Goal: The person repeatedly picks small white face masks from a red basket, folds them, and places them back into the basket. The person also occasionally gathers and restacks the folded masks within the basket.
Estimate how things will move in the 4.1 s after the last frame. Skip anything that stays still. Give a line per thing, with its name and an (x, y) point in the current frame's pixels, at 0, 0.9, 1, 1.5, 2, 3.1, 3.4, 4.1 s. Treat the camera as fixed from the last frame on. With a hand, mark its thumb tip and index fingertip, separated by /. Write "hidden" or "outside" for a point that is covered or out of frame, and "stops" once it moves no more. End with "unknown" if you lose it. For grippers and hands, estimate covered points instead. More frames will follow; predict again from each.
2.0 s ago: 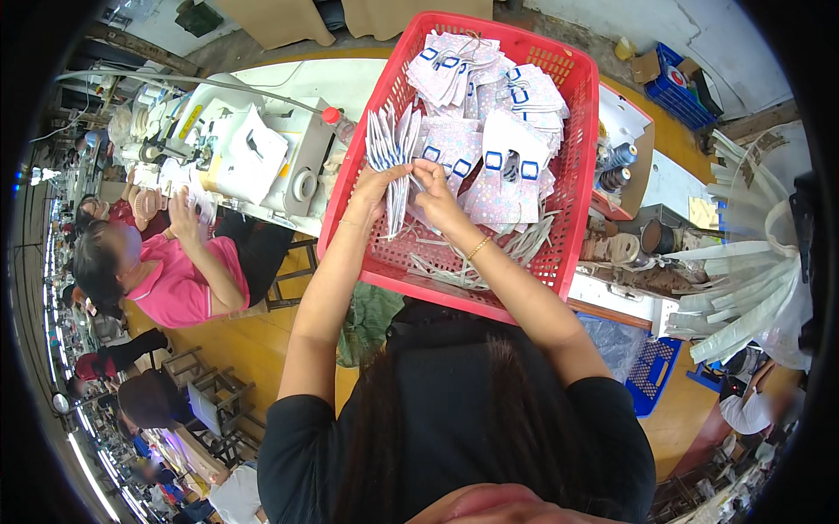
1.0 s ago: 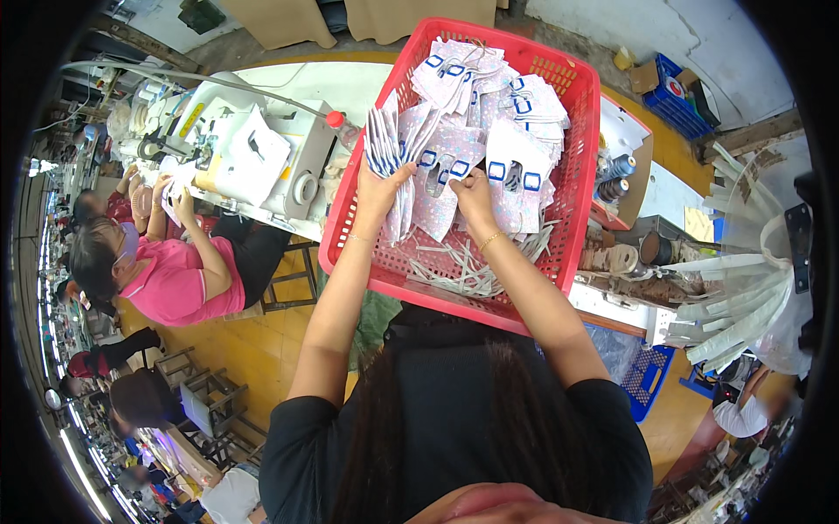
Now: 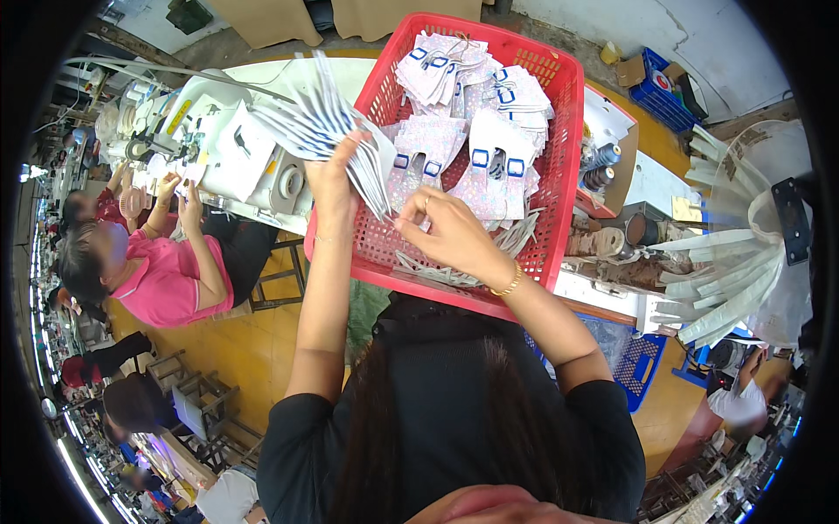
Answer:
fanned stack of pink-white fabric pieces with blue marks: (328, 134) (387, 164) (387, 168) (389, 167) (384, 165) (391, 165) (399, 158) (438, 185)
pile of pink patterned fabric pieces with blue squares: (496, 166) (496, 166) (496, 166) (469, 188) (462, 180) (465, 165) (469, 123) (469, 193)
left hand: (358, 136)/(345, 119) (407, 172)/(404, 161) (404, 173)/(404, 165) (405, 171)/(409, 159) (397, 170)/(400, 166) (411, 168)/(402, 157) (428, 171)/(411, 152) (439, 186)/(441, 170)
right hand: (403, 221)/(405, 200) (478, 155)/(462, 151) (481, 154)/(472, 153) (493, 159)/(477, 155) (517, 161)/(490, 148) (538, 155)/(522, 150) (521, 123)/(540, 98) (482, 197)/(480, 162)

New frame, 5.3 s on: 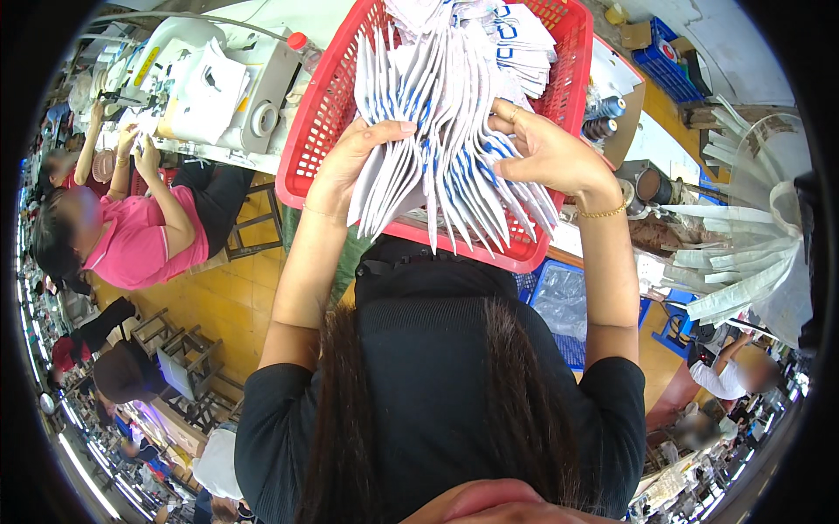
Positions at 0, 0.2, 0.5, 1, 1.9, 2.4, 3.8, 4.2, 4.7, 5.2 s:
fanned stack of pink-white fabric pieces with blue marks: (430, 134) (427, 132) (429, 128) (437, 125) (442, 143) (447, 140) (441, 145) (438, 149) (441, 156) (426, 168)
left hand: (410, 126)/(416, 110) (410, 125)/(420, 116) (418, 118)/(431, 114) (418, 118)/(431, 112) (411, 120)/(426, 112) (419, 123)/(433, 109) (439, 150)/(437, 113) (440, 166)/(437, 124) (379, 135)/(427, 115) (357, 140)/(396, 120)
right hand: (492, 165)/(472, 94) (510, 168)/(499, 85) (516, 172)/(489, 142) (522, 173)/(498, 162) (477, 205)/(496, 168) (487, 197)/(501, 165) (494, 190)/(499, 149) (482, 194)/(480, 153) (498, 204)/(491, 151) (500, 205)/(490, 143)

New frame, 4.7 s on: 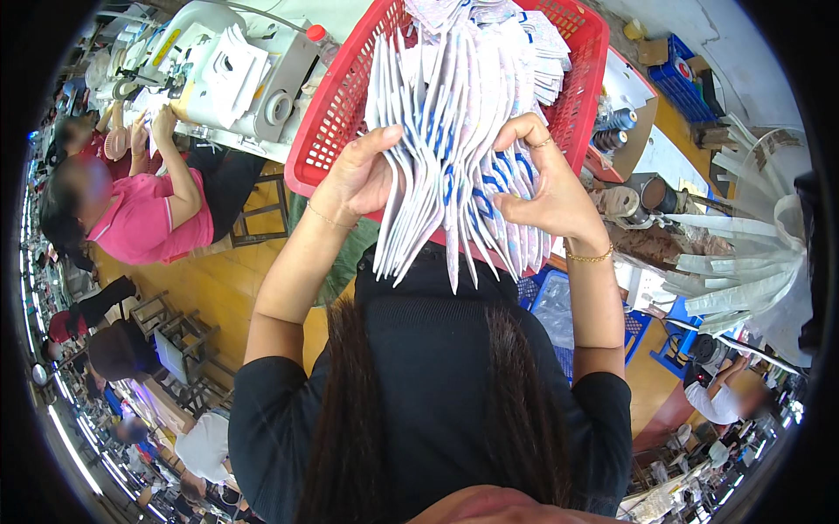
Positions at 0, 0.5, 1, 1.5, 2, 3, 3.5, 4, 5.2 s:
fanned stack of pink-white fabric pieces with blue marks: (448, 151) (433, 162) (433, 157) (432, 157) (427, 160) (419, 161) (429, 154) (405, 166) (366, 165)
left hand: (390, 126)/(438, 111) (368, 130)/(408, 115) (359, 130)/(408, 109) (361, 128)/(404, 105) (345, 127)/(411, 106) (350, 138)/(402, 102) (384, 147)/(421, 125) (354, 142)/(393, 123) (299, 136)/(338, 116)
right hand: (502, 202)/(498, 149) (504, 202)/(497, 140) (498, 193)/(498, 136) (494, 190)/(503, 133) (484, 184)/(491, 146) (486, 159)/(500, 124) (478, 145)/(489, 136) (500, 100)/(510, 82) (491, 161)/(495, 163)

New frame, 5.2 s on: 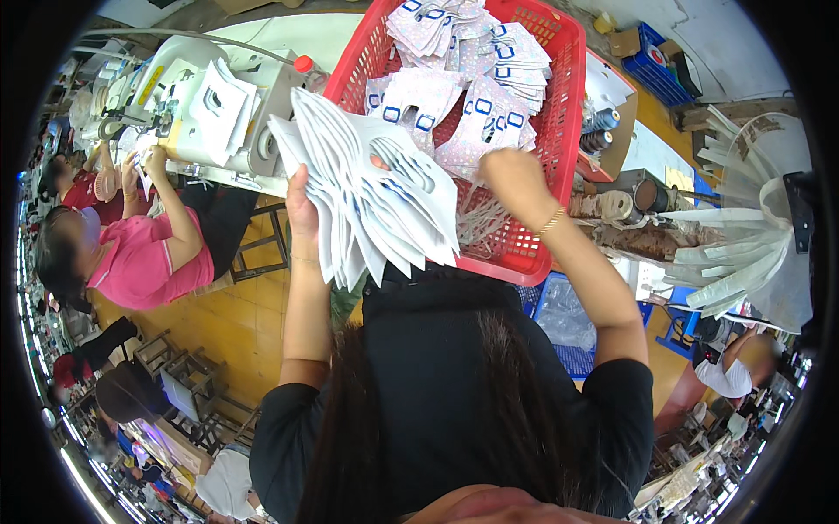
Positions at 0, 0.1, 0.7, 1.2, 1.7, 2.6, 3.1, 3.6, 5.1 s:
fanned stack of pink-white fabric pieces with blue marks: (367, 190) (380, 181) (421, 169) (425, 148) (441, 148) (414, 156) (408, 146) (416, 141) (397, 138)
white fabric tie strip: hidden (526, 122) hidden hidden hidden hidden hidden hidden (436, 137)
left hand: (299, 167)/(335, 143) (320, 162)/(356, 140) (387, 151)/(412, 142) (387, 97)/(422, 103) (417, 107)/(444, 111) (404, 121)/(405, 130) (425, 154)/(405, 116) (419, 141)/(411, 119) (411, 143)/(407, 121)
right hand: (486, 174)/(490, 175) (513, 113)/(516, 119) (452, 161)/(448, 168) (458, 138)/(458, 150) (473, 130)/(468, 133) (445, 137)/(429, 140) (439, 132)/(439, 150) (433, 139)/(442, 134) (474, 127)/(476, 125)

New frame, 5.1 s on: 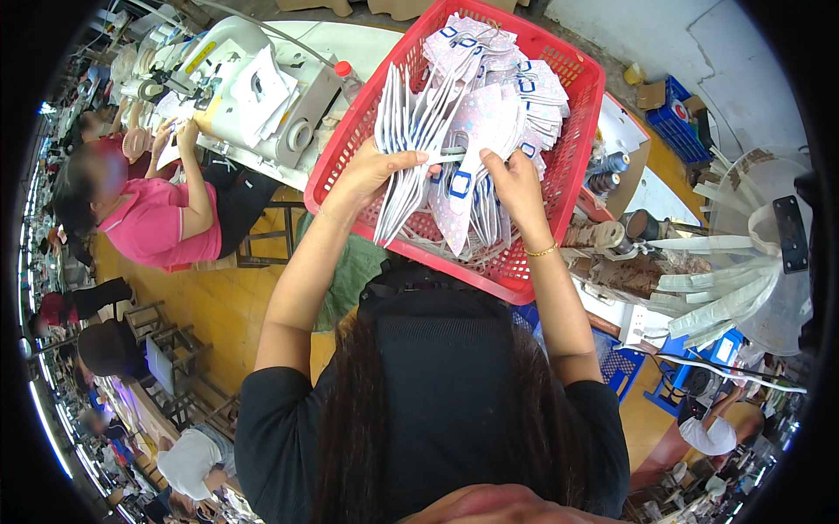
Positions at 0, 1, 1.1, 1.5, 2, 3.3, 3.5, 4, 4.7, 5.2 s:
fanned stack of pink-white fabric pieces with blue marks: (413, 151) (411, 143) (407, 140) (417, 217) (407, 215) (430, 195) (433, 193) (386, 137) (407, 171) (396, 160)
pile of pink patterned fabric pieces with blue squares: (478, 170) (504, 168) (525, 162) (494, 141) (426, 179) hidden hidden hidden hidden hidden
white fabric tie strip: (448, 156) (461, 159) (487, 146) (456, 167) (418, 194) (470, 136) (478, 129) (466, 162) hidden hidden
left hand: (425, 157)/(425, 138) (420, 162)/(416, 141) (416, 168)/(409, 139) (419, 243)/(428, 200) (399, 252)/(414, 208) (392, 212)/(406, 198) (390, 211)/(401, 193) (361, 161)/(345, 148) (385, 194)/(378, 183) (401, 196)/(391, 172)
right hand: (485, 152)/(488, 152) (519, 156)/(518, 157) (539, 150)/(542, 150) (498, 142)/(510, 124) (423, 180)/(430, 163) (425, 187)/(422, 163) (483, 120)/(488, 113) (473, 165)/(477, 158) (407, 219)/(406, 214) (413, 196)/(415, 176)

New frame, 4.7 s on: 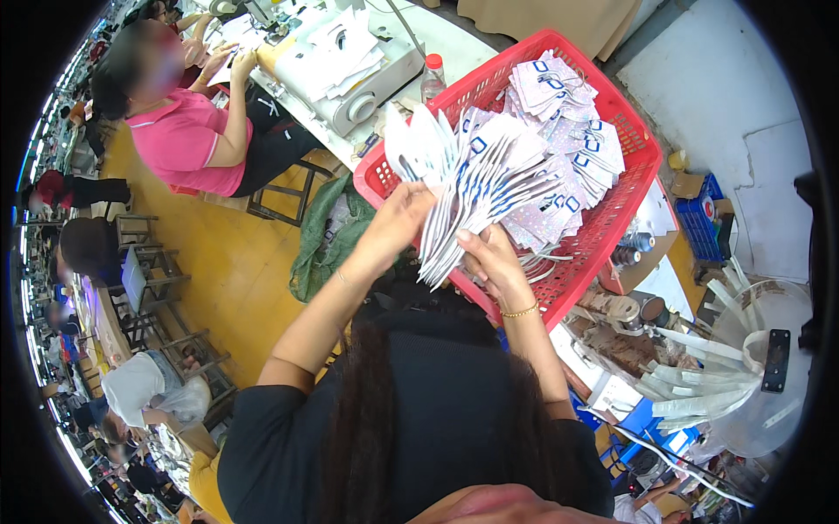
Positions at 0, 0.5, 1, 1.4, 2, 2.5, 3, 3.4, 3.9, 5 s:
fanned stack of pink-white fabric pieces with blue marks: (469, 186) (466, 172) (471, 178) (481, 191) (484, 176) (479, 181) (475, 180) (479, 181) (477, 184) (475, 196)
left hand: (442, 200)/(434, 186) (462, 210)/(456, 182) (461, 212)/(451, 203) (478, 216)/(461, 216) (481, 197)/(476, 198) (479, 206)/(474, 209) (466, 202)/(471, 201) (463, 204)/(473, 194) (470, 207)/(471, 211) (443, 203)/(439, 200)
right hand: (456, 233)/(452, 226) (469, 213)/(474, 193) (475, 211)/(475, 193) (486, 210)/(484, 223) (489, 195)/(481, 208) (483, 199)/(477, 213) (482, 202)/(476, 212) (483, 206)/(480, 212) (481, 206)/(475, 217) (484, 234)/(482, 224)

